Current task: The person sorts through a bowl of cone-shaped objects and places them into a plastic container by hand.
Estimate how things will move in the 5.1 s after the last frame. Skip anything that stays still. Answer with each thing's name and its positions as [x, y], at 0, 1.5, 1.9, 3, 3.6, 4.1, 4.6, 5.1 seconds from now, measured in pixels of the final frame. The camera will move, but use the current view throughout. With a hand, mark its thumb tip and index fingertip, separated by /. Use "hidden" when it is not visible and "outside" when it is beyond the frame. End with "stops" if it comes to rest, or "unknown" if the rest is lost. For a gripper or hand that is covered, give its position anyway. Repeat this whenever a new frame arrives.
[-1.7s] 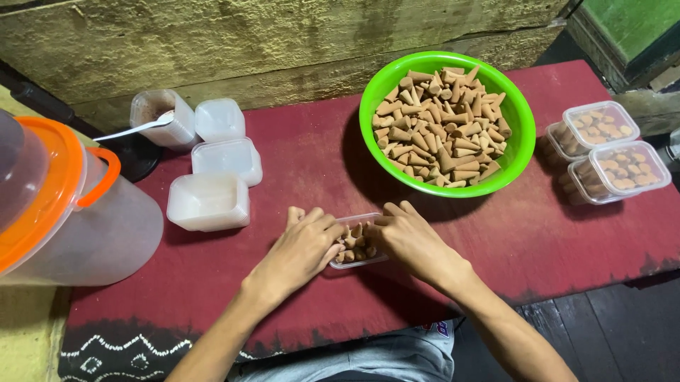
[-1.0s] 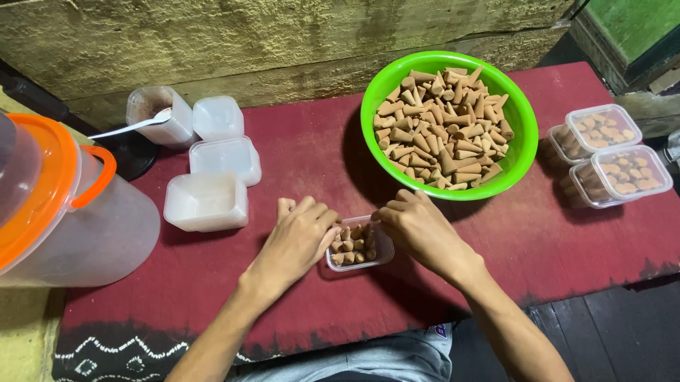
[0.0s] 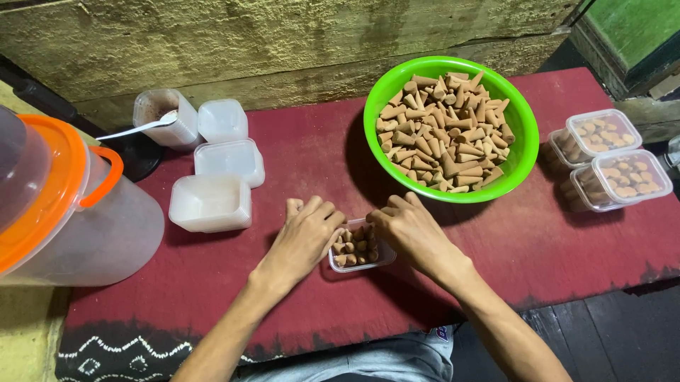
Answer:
left hand: [340, 233]/[335, 232] [402, 119]/[413, 97] [406, 113]/[419, 95] [402, 115]/[409, 108] [426, 124]/[428, 111] [420, 111]/[423, 99] [411, 123]/[412, 114] [415, 126]/[421, 120]
right hand: [376, 227]/[381, 230] [481, 98]/[480, 92] [455, 117]/[451, 112] [481, 102]/[474, 102] [484, 106]/[482, 100] [486, 103]/[477, 106] [460, 123]/[465, 118] [462, 124]/[462, 128]

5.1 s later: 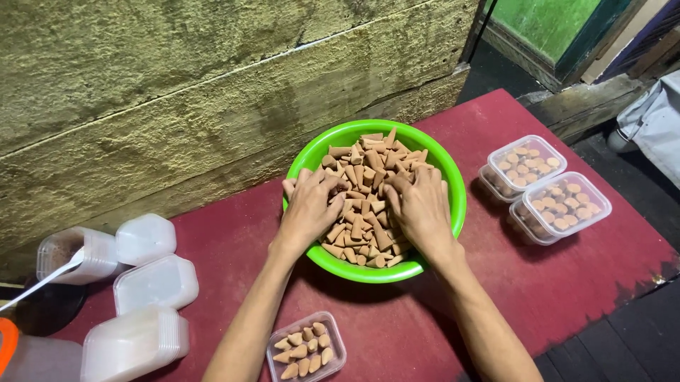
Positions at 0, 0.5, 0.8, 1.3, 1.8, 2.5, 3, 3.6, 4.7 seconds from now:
left hand: [341, 201]/[345, 192] [353, 196]/[359, 188] [353, 189]/[358, 182] [365, 203]/[356, 190] [360, 204]/[361, 188] [326, 184]/[331, 171] [332, 187]/[334, 181] [335, 190]/[336, 178] [329, 183]/[326, 174]
right hand: [386, 189]/[389, 189] [379, 194]/[380, 187] [397, 180]/[403, 166] [401, 174]/[416, 147] [382, 197]/[378, 181] [393, 177]/[393, 160] [383, 192]/[386, 163] [415, 182]/[399, 167] [368, 200]/[371, 194]

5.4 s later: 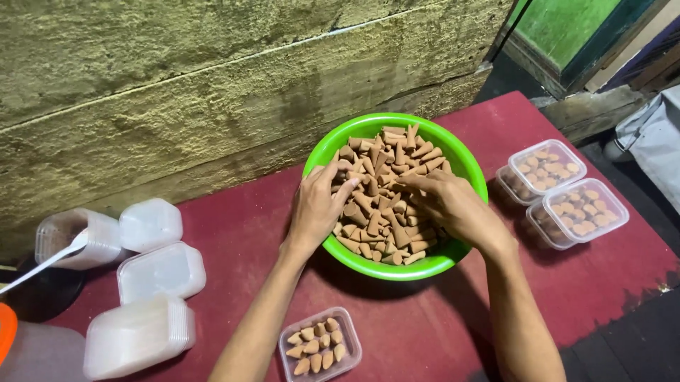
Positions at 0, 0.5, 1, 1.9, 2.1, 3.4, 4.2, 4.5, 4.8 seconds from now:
left hand: [356, 182]/[352, 172] [356, 181]/[357, 184] [350, 177]/[347, 171] [347, 177]/[347, 168] [345, 176]/[348, 168] [355, 196]/[354, 183] [356, 195]/[354, 189] stops
right hand: [412, 202]/[398, 184] [406, 176]/[399, 169] [393, 178]/[405, 161] [378, 194]/[377, 181] [375, 178]/[375, 168] [412, 183]/[403, 165] [399, 191]/[397, 177] [410, 189]/[407, 178] [434, 149]/[426, 143]

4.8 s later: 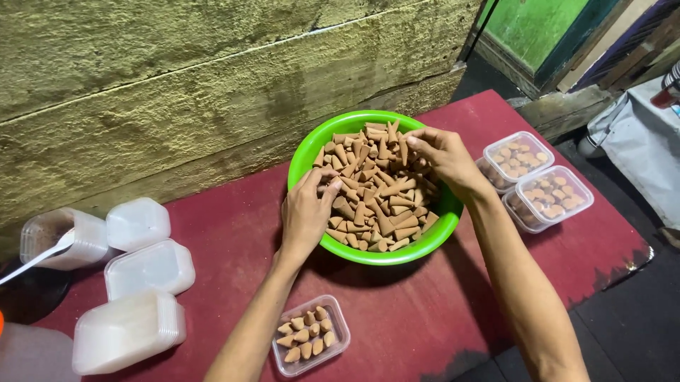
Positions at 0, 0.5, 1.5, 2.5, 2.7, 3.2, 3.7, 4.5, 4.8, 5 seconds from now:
small brown cone: hidden [329, 175] [302, 297] [292, 332] [291, 331] [294, 331] [292, 334] [292, 329] stops
small brown cone: hidden hidden [339, 298] [306, 327] stops
left hand: [339, 183]/[336, 179] [340, 182]/[337, 178] [300, 303]/[301, 280] [293, 346]/[286, 342] [290, 344]/[287, 338] [289, 353]/[294, 333] [277, 352]/[286, 333] [364, 231]/[372, 196] [367, 228]/[377, 189] [362, 226]/[369, 183]
right hand: [410, 139]/[403, 134] [387, 169]/[387, 158] [340, 310]/[334, 290] [304, 333]/[315, 330] [312, 331]/[313, 335] [308, 336]/[314, 333] [314, 328]/[324, 323] [425, 198]/[422, 166] [406, 188]/[398, 170] [384, 176]/[375, 158]

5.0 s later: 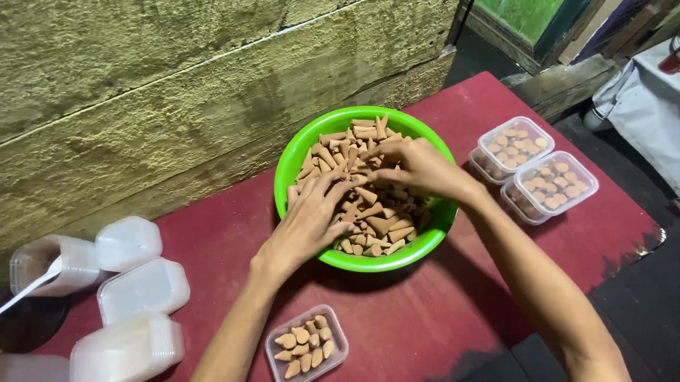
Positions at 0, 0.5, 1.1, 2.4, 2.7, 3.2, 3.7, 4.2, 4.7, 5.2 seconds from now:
left hand: [350, 230]/[355, 185] [338, 209]/[345, 185] [318, 200]/[328, 176] [346, 193]/[343, 175] [346, 194]/[342, 178] [353, 193]/[345, 176] [358, 209]/[355, 181] [351, 191]/[340, 172] stops
right hand: [370, 176]/[360, 158] [408, 221]/[409, 200] [382, 173]/[372, 132] [400, 201]/[399, 197] [402, 183]/[400, 175] [382, 174]/[382, 165] [399, 175]/[393, 165] [389, 185]/[397, 179] [411, 210]/[407, 199] [424, 171]/[419, 160]

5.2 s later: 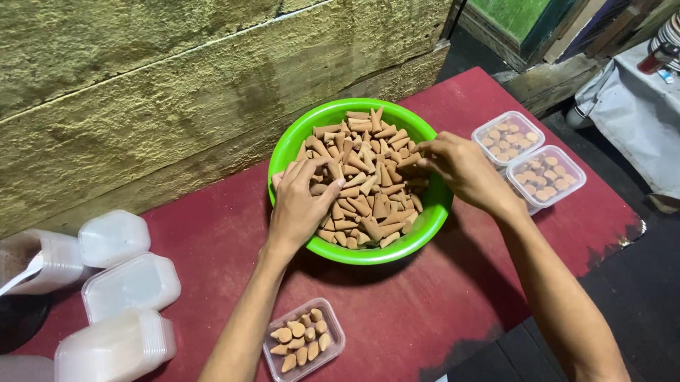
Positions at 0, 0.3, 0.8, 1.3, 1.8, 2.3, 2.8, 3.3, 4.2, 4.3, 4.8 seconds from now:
small brown cone: [335, 170] [332, 170] [329, 169] [329, 169] [331, 169] [331, 169] [331, 169] [333, 171] [323, 214] [317, 231] [289, 320]
small brown cone: hidden hidden hidden hidden hidden hidden hidden [392, 173] [379, 215] [370, 237] [333, 327]
left hand: [344, 183]/[333, 163] [339, 182]/[330, 161] [338, 181]/[329, 159] [339, 180]/[330, 159] [341, 182]/[330, 160] [339, 182]/[329, 161] [338, 182]/[330, 161] [341, 185]/[335, 162] [338, 232]/[326, 192] [328, 251]/[322, 212] [300, 343]/[289, 295]
right hand: [420, 164]/[414, 153] [401, 168]/[399, 138] [403, 178]/[399, 163] [414, 210]/[415, 192] [403, 197]/[395, 192] [392, 154]/[387, 143] [402, 191]/[403, 182] [395, 177]/[393, 163] [387, 221]/[381, 197] [379, 240]/[373, 218] [343, 334]/[331, 312]

